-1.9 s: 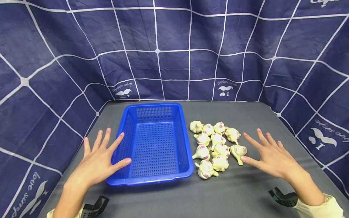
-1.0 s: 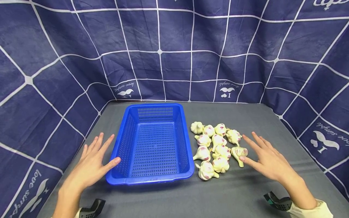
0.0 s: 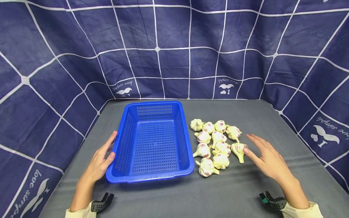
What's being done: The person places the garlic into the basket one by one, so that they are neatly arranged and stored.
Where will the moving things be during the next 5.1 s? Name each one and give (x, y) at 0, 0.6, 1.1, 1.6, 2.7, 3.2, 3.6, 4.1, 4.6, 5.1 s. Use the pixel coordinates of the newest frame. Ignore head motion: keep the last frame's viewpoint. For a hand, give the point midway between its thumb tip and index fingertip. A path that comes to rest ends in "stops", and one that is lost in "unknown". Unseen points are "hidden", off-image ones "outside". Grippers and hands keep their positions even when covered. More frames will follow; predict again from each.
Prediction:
white garlic bulb: (239, 150) (239, 150) (239, 150) (239, 150) (239, 149) (239, 149) (240, 150) (246, 149) (245, 145) (239, 141)
right hand: (245, 144) (251, 145) (249, 148) (247, 147) (243, 148) (242, 149) (242, 149) (246, 147) (243, 144) (237, 140)

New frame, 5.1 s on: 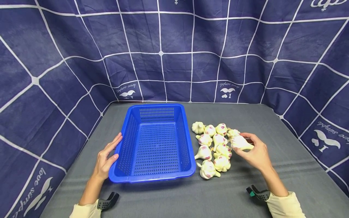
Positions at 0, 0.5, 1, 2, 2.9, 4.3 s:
white garlic bulb: (240, 143) (231, 140) (215, 137) (191, 124) (170, 114) (149, 119)
right hand: (238, 143) (228, 139) (212, 137) (188, 125) (166, 114) (144, 120)

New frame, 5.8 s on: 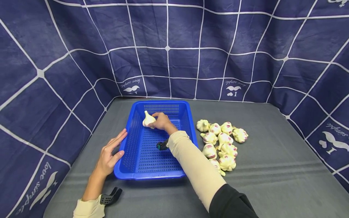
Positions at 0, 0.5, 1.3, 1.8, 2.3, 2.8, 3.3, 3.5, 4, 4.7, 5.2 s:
right hand: (147, 121) (147, 122) (157, 111) (163, 112) (177, 115) (189, 120) (201, 130) (205, 135) (215, 148) (213, 165) (210, 170)

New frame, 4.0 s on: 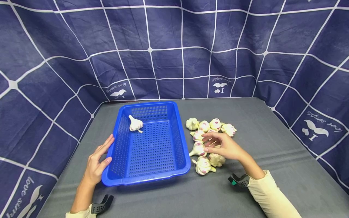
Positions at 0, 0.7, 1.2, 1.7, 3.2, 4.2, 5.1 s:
white garlic bulb: (203, 166) (203, 166) (203, 166) (203, 167) (202, 143) (187, 135) (173, 128)
right hand: (203, 145) (201, 162) (199, 168) (199, 168) (197, 145) (182, 137) (170, 131)

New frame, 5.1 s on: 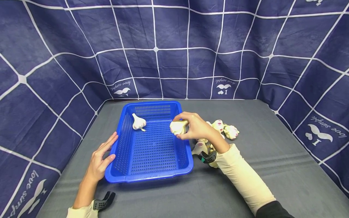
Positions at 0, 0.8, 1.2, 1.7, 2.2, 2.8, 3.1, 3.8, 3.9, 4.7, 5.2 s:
white garlic bulb: (178, 127) (170, 120) (162, 115) (155, 112) (147, 116) (150, 118) stops
right hand: (173, 130) (166, 122) (157, 117) (151, 113) (143, 118) (147, 121) (148, 121) (147, 119) (147, 119) (149, 109) (154, 111)

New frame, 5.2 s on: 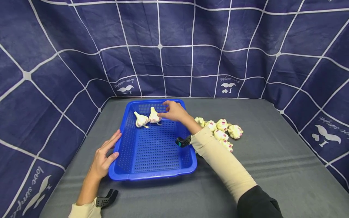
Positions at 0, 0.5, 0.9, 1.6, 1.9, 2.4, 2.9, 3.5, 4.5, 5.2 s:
white garlic bulb: (222, 159) (222, 159) (222, 159) (222, 159) (222, 159) (222, 159) (222, 159) (221, 164) (223, 168) (224, 165)
right hand: (157, 109) (163, 112) (172, 115) (198, 127) (208, 136) (216, 144) (219, 148) (218, 155) (219, 167) (222, 165)

